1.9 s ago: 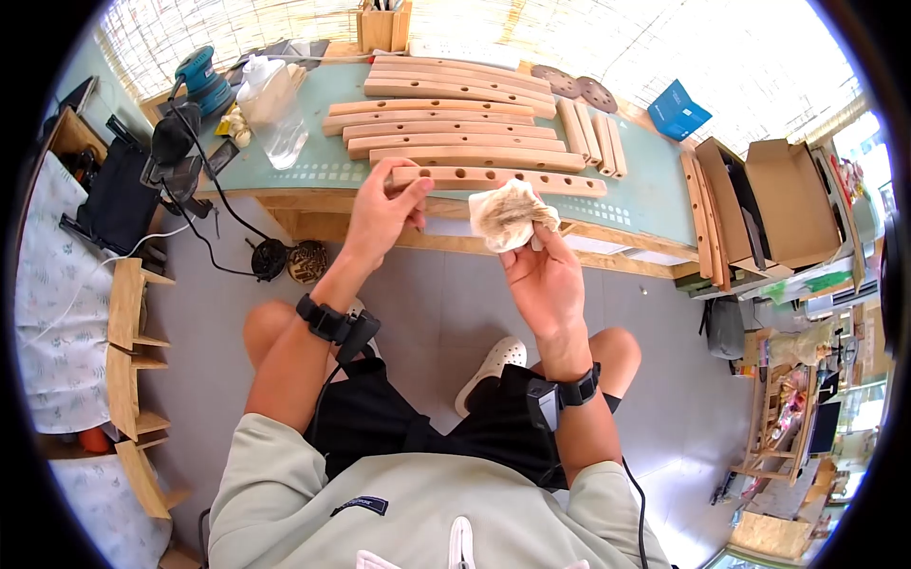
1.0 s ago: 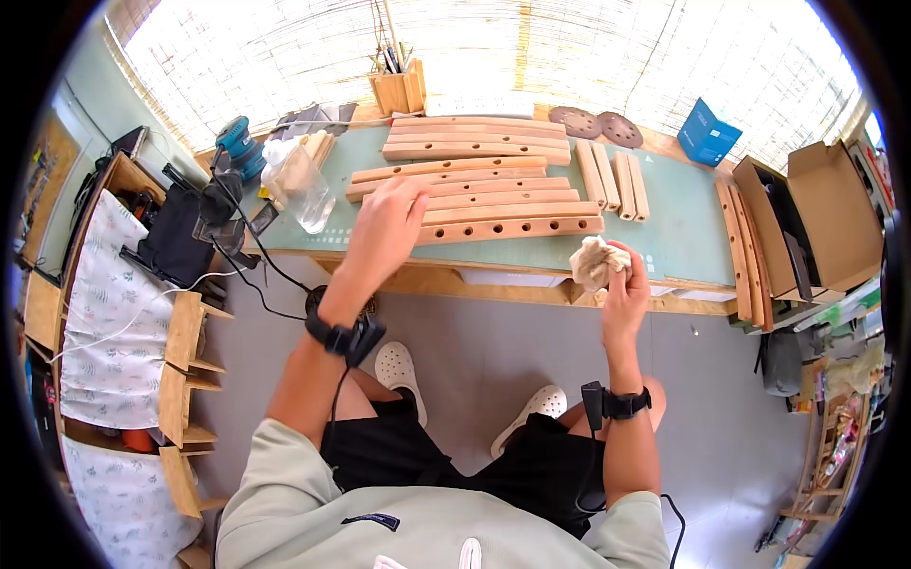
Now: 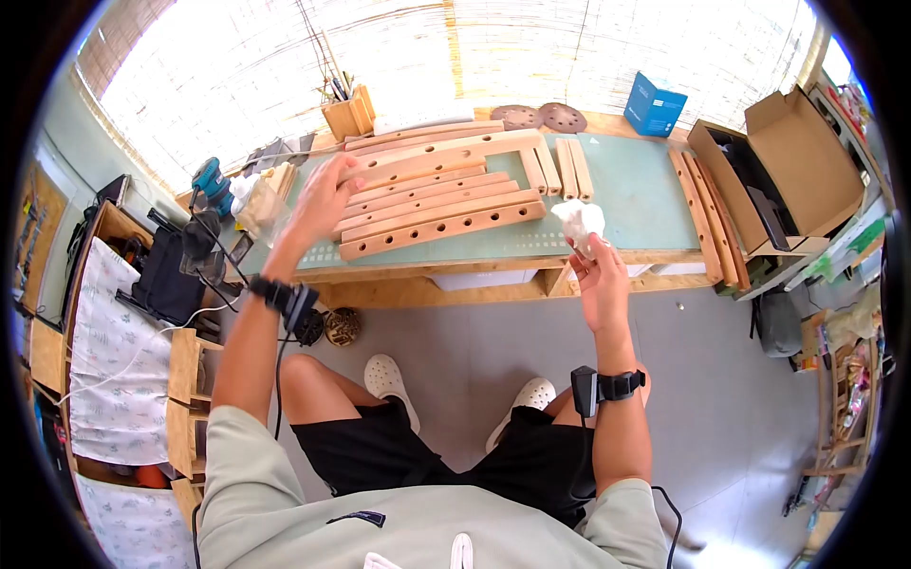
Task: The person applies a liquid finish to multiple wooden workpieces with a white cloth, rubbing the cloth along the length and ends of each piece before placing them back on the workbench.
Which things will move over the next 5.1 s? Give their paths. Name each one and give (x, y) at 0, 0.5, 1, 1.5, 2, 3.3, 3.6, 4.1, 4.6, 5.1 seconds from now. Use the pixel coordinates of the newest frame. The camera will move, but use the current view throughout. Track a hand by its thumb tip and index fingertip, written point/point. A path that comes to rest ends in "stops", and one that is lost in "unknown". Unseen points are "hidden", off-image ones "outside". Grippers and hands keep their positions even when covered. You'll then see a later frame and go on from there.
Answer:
stained white cloth: (578, 220) (626, 229) (533, 238) (426, 278) (387, 308) (459, 264) (412, 324) (599, 206) (457, 264) (568, 232)
long wooden bar with holes: (444, 149) (499, 259) (493, 266) (500, 265) (504, 267) (503, 257) (506, 263) (496, 258) (496, 260) (478, 267)
left hand: (361, 175)/(353, 161) (428, 284)/(422, 263) (432, 298)/(421, 283) (442, 297)/(425, 282) (455, 301)/(450, 280) (442, 297)/(451, 276) (444, 295)/(454, 277) (439, 292)/(445, 269) (439, 297)/(447, 275) (418, 281)/(438, 274)
right hand: (596, 234)/(586, 225) (630, 240)/(633, 236) (552, 245)/(543, 223) (446, 291)/(431, 266) (412, 327)/(394, 302) (485, 273)/(462, 252) (416, 325)/(405, 295) (607, 212)/(603, 196) (480, 272)/(459, 254) (571, 239)/(571, 216)

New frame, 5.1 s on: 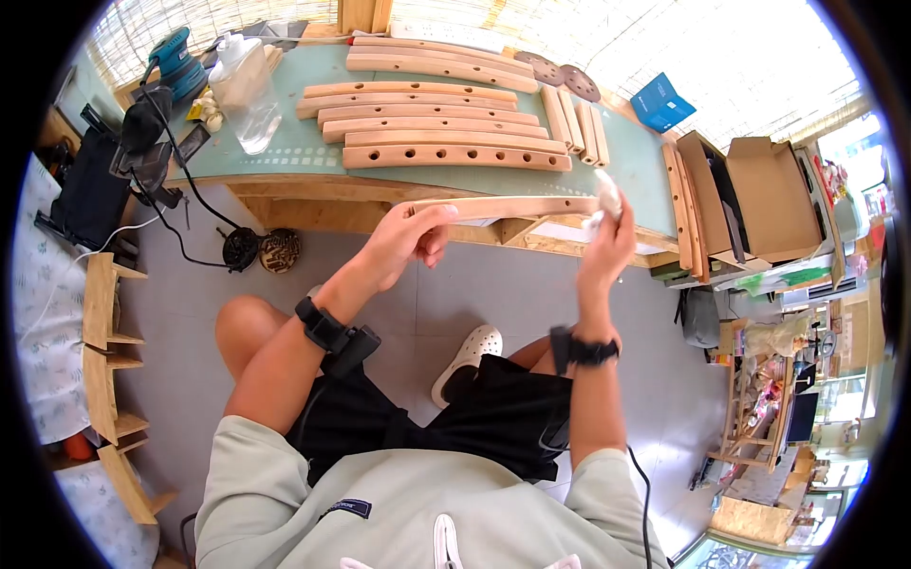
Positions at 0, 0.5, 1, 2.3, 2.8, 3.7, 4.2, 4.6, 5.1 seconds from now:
stained white cloth: (605, 196) (609, 191) (403, 223) (524, 201) (491, 171) (587, 177) (461, 202) (567, 204) (555, 175)
long wooden bar with holes: (504, 206) (515, 203) (518, 204) (492, 150) stops
long wooden bar with holes: (444, 65) (444, 65) (444, 65) (458, 69) (472, 43) (508, 196) (530, 195) (523, 194) (518, 194)
left hand: (455, 209)/(464, 205) (467, 213)/(475, 191) (457, 218)/(460, 195) (397, 72)/(392, 51) (403, 49)/(398, 33) (439, 215)/(436, 179) (456, 224)/(451, 207) (461, 217)/(463, 196) (458, 226)/(460, 200)
right hand: (608, 204)/(611, 183) (620, 204)/(615, 181) (423, 243)/(407, 214) (540, 196)/(525, 178) (509, 166)/(492, 150) (603, 188)/(595, 169) (482, 217)/(468, 194) (575, 209)/(577, 185) (570, 184)/(561, 164)

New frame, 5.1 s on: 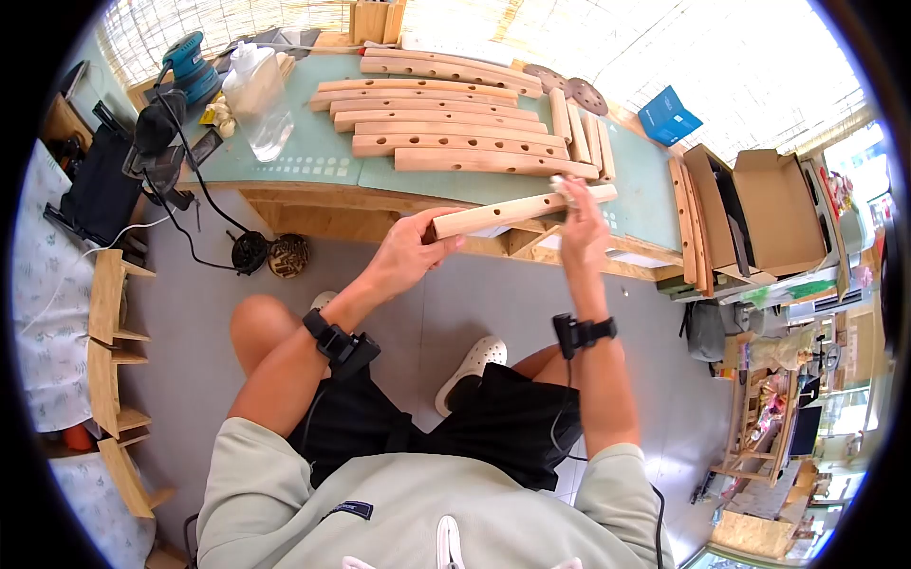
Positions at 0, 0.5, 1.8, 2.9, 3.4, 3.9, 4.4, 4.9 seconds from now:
stained white cloth: (561, 189) (469, 263) (609, 201) (608, 182) (543, 189) (380, 268) (518, 216) (523, 213)
long wooden bar with holes: (524, 208) (523, 209) (513, 202) (510, 206) (508, 206) (514, 211) (491, 187) (485, 177)
left hand: (464, 239)/(466, 213) (458, 237)/(463, 215) (455, 220)/(460, 212) (451, 217)/(462, 212) (447, 220)/(462, 210) (450, 241)/(465, 209) (421, 198)/(403, 177) (412, 69)/(407, 61)
right hand: (576, 198)/(566, 178) (482, 267)/(474, 235) (618, 206)/(616, 186) (612, 193)/(608, 175) (559, 200)/(549, 178) (401, 276)/(371, 256) (538, 211)/(522, 186) (540, 209)/(530, 192)

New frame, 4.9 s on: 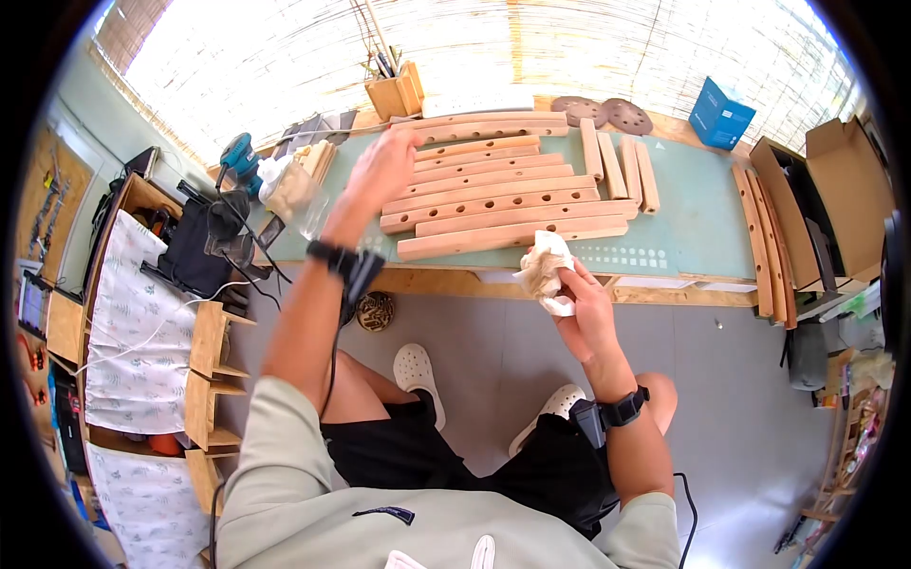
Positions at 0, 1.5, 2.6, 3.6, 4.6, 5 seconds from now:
stained white cloth: (545, 270) (638, 227) (457, 321) (471, 285) (574, 247) (448, 339)
long wooden bar with holes: (484, 129) (550, 265) (575, 258) (570, 257) (558, 262) (562, 266)
left hand: (415, 145)/(412, 137) (474, 304)/(469, 278) (491, 295)/(496, 278) (481, 302)/(486, 276) (483, 300)/(491, 278) (477, 310)/(488, 289)
right hand: (562, 263)/(552, 246) (651, 231)/(642, 208) (477, 329)/(455, 303) (463, 316)/(441, 289) (591, 257)/(576, 233) (465, 341)/(447, 311)

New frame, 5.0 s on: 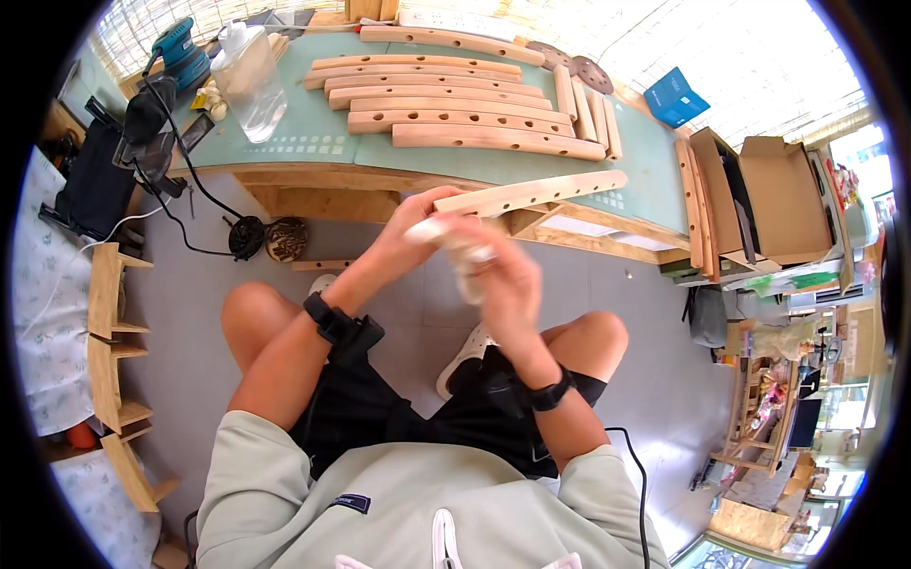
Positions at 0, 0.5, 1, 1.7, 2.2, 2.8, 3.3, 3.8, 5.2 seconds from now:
stained white cloth: (453, 249) (634, 169) (561, 175) (526, 213) (535, 190) (533, 187) (623, 203) (628, 172) (581, 174)
long wooden bar with holes: (532, 192) (526, 187) (522, 188) (507, 165) (499, 153) stops
long wooden bar with holes: (454, 38) (454, 38) (454, 38) (454, 38) (454, 38) (452, 42) (532, 96) (528, 187) (530, 193)
left hand: (470, 222)/(480, 200) (472, 214)/(481, 189) (469, 212)/(476, 189) (430, 154)/(428, 146) (430, 55)/(428, 53) (384, 49)/(379, 31) (439, 99)/(429, 75) (463, 206)/(460, 182) (469, 221)/(471, 193)
right hand: (471, 252)/(456, 216) (643, 180)/(642, 160) (574, 192)/(563, 162) (546, 201)/(537, 177) (551, 178)/(537, 155) (552, 177)/(537, 156) (644, 200)/(639, 175) (638, 191)/(638, 168) (587, 189)/(580, 164)

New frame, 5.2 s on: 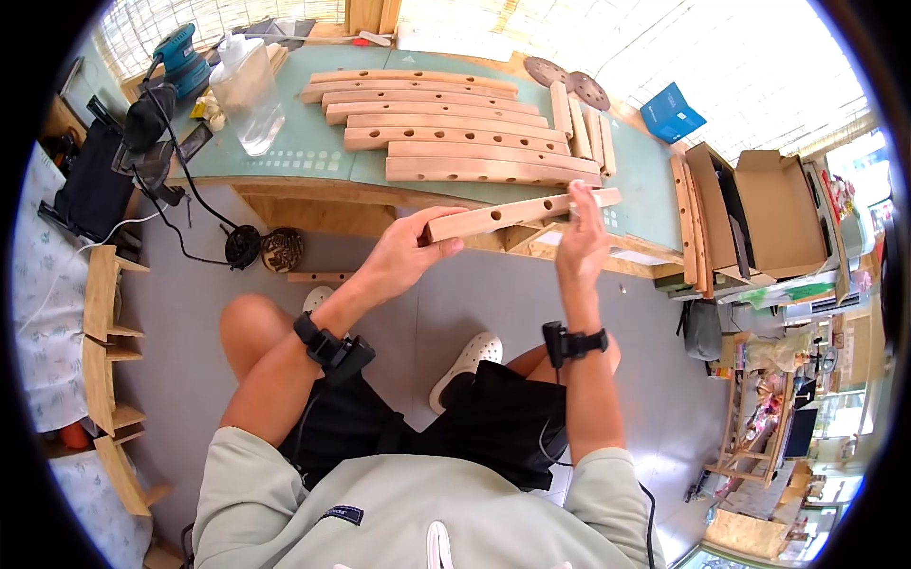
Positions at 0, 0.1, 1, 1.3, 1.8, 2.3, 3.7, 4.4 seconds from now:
stained white cloth: (575, 193) (533, 202) (619, 204) (507, 212) (609, 224) (607, 210) (427, 258) (620, 234)
long wooden bar with holes: (524, 212) (524, 215) (524, 217) (528, 218) (517, 219) (519, 229) (528, 220) (453, 85)
left hand: (462, 241)/(465, 212) (461, 245)/(463, 218) (472, 238)/(477, 222) (471, 245)/(477, 226) (462, 228)/(469, 238) (476, 254)/(486, 228) (412, 164)/(488, 202) (356, 88)/(355, 70)
right hand: (581, 208)/(574, 183) (535, 220)/(526, 192) (624, 208)/(619, 188) (515, 232)/(501, 203) (617, 228)/(615, 202) (613, 213)/(608, 193) (434, 261)/(418, 238) (635, 234)/(637, 212)

